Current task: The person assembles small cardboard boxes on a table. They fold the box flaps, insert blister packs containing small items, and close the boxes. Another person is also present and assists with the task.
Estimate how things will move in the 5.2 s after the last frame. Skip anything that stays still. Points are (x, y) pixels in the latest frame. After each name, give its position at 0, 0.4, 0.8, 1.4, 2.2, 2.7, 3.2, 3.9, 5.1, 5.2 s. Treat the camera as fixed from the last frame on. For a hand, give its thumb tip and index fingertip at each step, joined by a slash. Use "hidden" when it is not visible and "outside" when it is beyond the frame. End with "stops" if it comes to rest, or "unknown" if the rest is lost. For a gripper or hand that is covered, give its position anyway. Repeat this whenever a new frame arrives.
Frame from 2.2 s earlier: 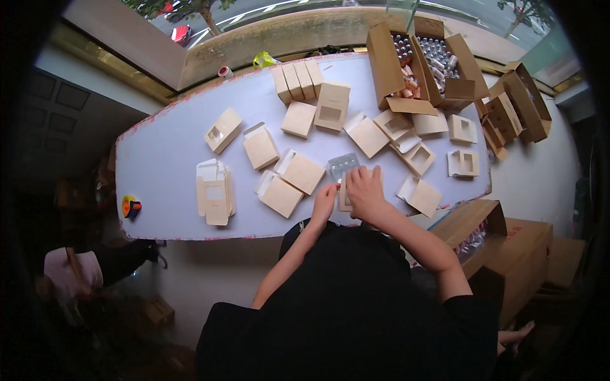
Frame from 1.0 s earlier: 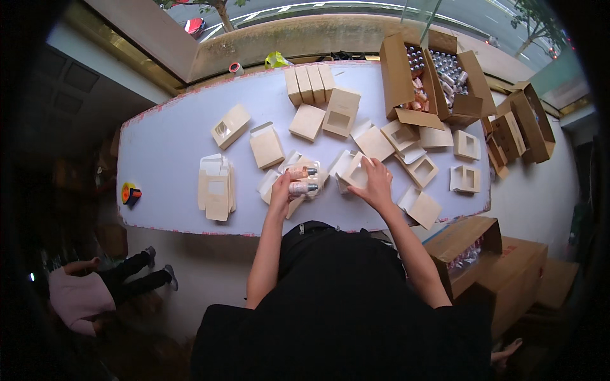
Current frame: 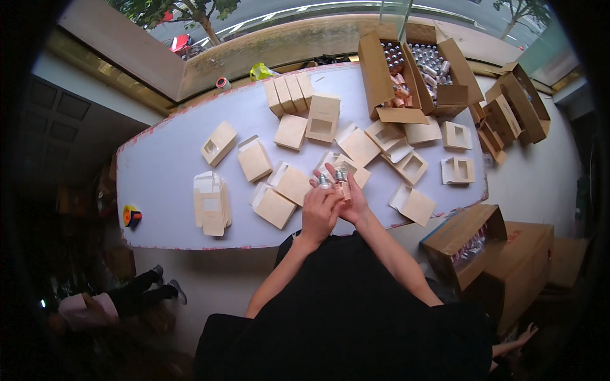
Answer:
clear plastic blister tray: (333, 189) (323, 195) (329, 199) (375, 182) (384, 172) (322, 188) (295, 222) (352, 181) hidden hidden
small peach bottle: (343, 188) (331, 195) (336, 206) (382, 187) (390, 174) (414, 97) hidden hidden hidden hidden
small pale pink bottle: (325, 185) (317, 197) (323, 202) (371, 184) (379, 175) (407, 101) (409, 67) hidden hidden hidden
left hand: (338, 205)/(339, 195) (313, 193)/(302, 182) (325, 200)/(316, 187) (377, 182)/(358, 161) (375, 169)/(369, 156) (312, 189)/(316, 181) (283, 225)/(287, 218) (350, 176)/(339, 164) (372, 174)/(367, 163) (373, 173)/(367, 161)
right hand: (350, 170)/(326, 165) (335, 180)/(317, 175) (345, 192)/(329, 187) (391, 172)/(378, 177) (385, 173)/(379, 164) (405, 106)/(408, 97) (403, 66)/(413, 63) (398, 155)/(394, 144) (396, 184)/(404, 171) (396, 182)/(404, 168)

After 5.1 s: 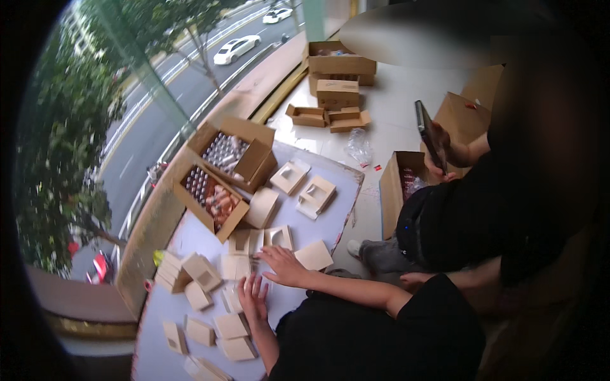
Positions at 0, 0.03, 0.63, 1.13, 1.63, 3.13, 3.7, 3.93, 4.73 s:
beige window box: (234, 298) (234, 298) (234, 298) (234, 298) (234, 298) (234, 298) (234, 298) (234, 298) (226, 360)
clear plastic blister tray: hidden hidden hidden hidden hidden hidden (278, 262) (265, 277) (247, 298)
stack of clear blister trays: hidden hidden hidden hidden hidden hidden (247, 315) (247, 315) (236, 306)
left hand: (249, 284)/(244, 278) (248, 283)/(242, 276) (231, 268)/(221, 258) (232, 267)/(225, 258) (231, 263)/(225, 254) (247, 378)/(214, 365) (238, 359)/(226, 350) (245, 322)/(241, 321) (237, 364)/(235, 369)
right hand: (264, 275)/(260, 262) (264, 273)/(261, 259) (251, 267)/(244, 255) (254, 268)/(246, 256) (264, 236)/(262, 228) (310, 234)/(314, 235) (284, 250)/(277, 242) (255, 270)/(253, 268) (250, 292)/(239, 279)

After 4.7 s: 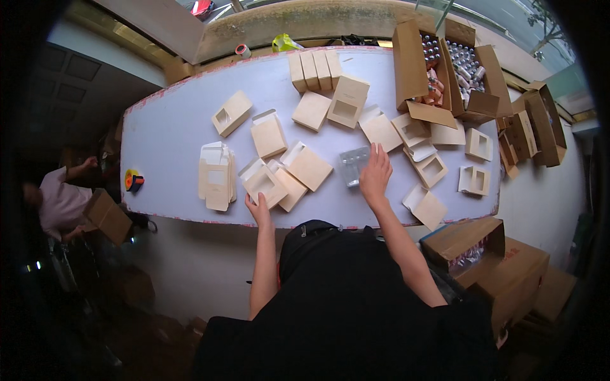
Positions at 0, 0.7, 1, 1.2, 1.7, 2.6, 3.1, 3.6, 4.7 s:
beige window box: (265, 187) (281, 187) stops
beige window box: (296, 71) (296, 71) (296, 71) (294, 69) (278, 101) (308, 193) (309, 200) (303, 214) (377, 196)
stack of clear blister trays: (355, 168) (352, 176) (351, 185) (357, 188) stops
small peach bottle: hidden hidden hidden hidden hidden (314, 182) hidden hidden (379, 190)
small pale pink bottle: hidden hidden hidden hidden hidden (306, 198) hidden hidden (376, 204)
left hand: (260, 193)/(248, 192) (274, 185)/(257, 174) (296, 92)/(285, 77) (308, 78)/(295, 66) (277, 124)/(265, 105) (285, 210)/(291, 174) (302, 217)/(302, 185) (301, 217)/(306, 186) (352, 184)/(351, 171)
right hand: (364, 164)/(372, 147) (344, 181)/(345, 158) (349, 197)/(356, 173) (374, 203)/(390, 184) (334, 187)/(349, 161) (323, 208)/(340, 176) (301, 220)/(335, 183) (302, 232)/(314, 196) (386, 212)/(384, 178)

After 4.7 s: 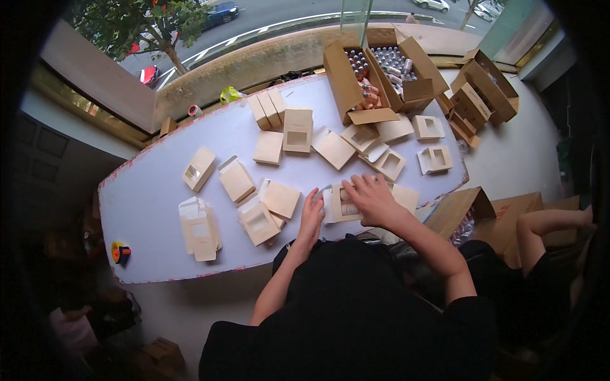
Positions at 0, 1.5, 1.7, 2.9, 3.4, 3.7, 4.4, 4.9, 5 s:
beige window box: (347, 203) (343, 177) (354, 185) stops
clear plastic blister tray: hidden (299, 197) (318, 193) (321, 198) (305, 203) (305, 204) (285, 214) (290, 219) (289, 219)
small peach bottle: (347, 196) (297, 189) (315, 191) (331, 203) (317, 209) (322, 212) (378, 78) hidden hidden
small pale pink bottle: (349, 210) (304, 202) (319, 201) (320, 202) (303, 207) (335, 155) (383, 77) (407, 68) (407, 68)
left hand: (321, 201)/(318, 190) (287, 189)/(290, 188) (320, 197)/(310, 190) (315, 204)/(307, 194) (318, 216)/(284, 189) (305, 214)/(291, 191) (273, 215)/(280, 213) (278, 220)/(283, 218) (277, 221)/(282, 219)
right hand: (360, 213)/(346, 183) (342, 187)/(346, 171) (337, 180)/(323, 182) (339, 182)/(315, 187) (324, 191)/(311, 193) (330, 198)/(317, 198) (375, 79)/(383, 76) (390, 70)/(399, 71) (392, 71)/(404, 70)

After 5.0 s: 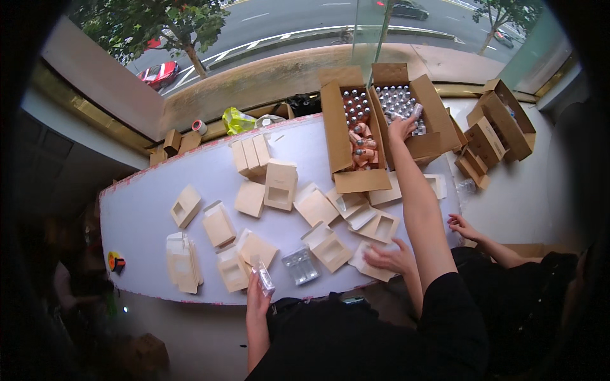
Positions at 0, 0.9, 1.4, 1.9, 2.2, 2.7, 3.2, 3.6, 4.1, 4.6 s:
beige window box: (239, 157) (239, 157) (235, 155) (225, 231) (243, 275) (265, 286) (257, 301) (253, 308) (253, 313) (257, 314)
clear plastic blister tray: (262, 275) (225, 262) (208, 255) stops
left hand: (252, 274)/(258, 271) (219, 254)/(209, 250) (209, 284)/(205, 276) (200, 259)/(194, 244) (235, 273)/(234, 254) (260, 287)/(258, 267) (251, 297)/(254, 269) (264, 329)/(245, 284) (267, 323)/(244, 292) (268, 328)/(250, 294)
right hand: (398, 116)/(412, 115) (258, 198)/(258, 181) (241, 175)/(241, 159) (241, 223)/(245, 204) (257, 285)/(263, 251) (272, 302)/(273, 263) (266, 321)/(262, 275) (268, 329)/(260, 281) (265, 307)/(255, 285) (283, 306)/(263, 290)

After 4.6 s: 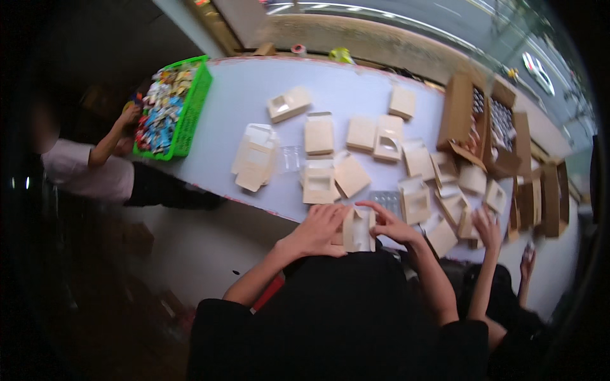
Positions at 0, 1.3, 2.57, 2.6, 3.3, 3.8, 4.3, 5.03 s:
beige window box: (351, 230) (374, 211) (358, 225) (361, 222) (357, 226) (323, 199) (307, 181) (318, 187)
clear plastic blister tray: hidden (396, 209) (521, 129) (516, 126) (478, 122) (448, 152) (384, 206) (384, 206)
small peach bottle: hidden (402, 218) (519, 133) (515, 131) (473, 125) hidden hidden hidden
left hand: (344, 251)/(351, 207) (367, 230)/(377, 187) (352, 249)/(333, 213) (354, 246)/(336, 210) (355, 246)/(333, 213) (329, 215)/(298, 185) (310, 181)/(291, 168) (325, 180)/(310, 167)
right hand: (373, 233)/(359, 209) (416, 208)/(409, 197) (517, 134)/(523, 130) (512, 130)/(517, 128) (473, 122)/(477, 119) (464, 165)/(475, 151) (390, 227)/(403, 222) (371, 210)/(382, 191)

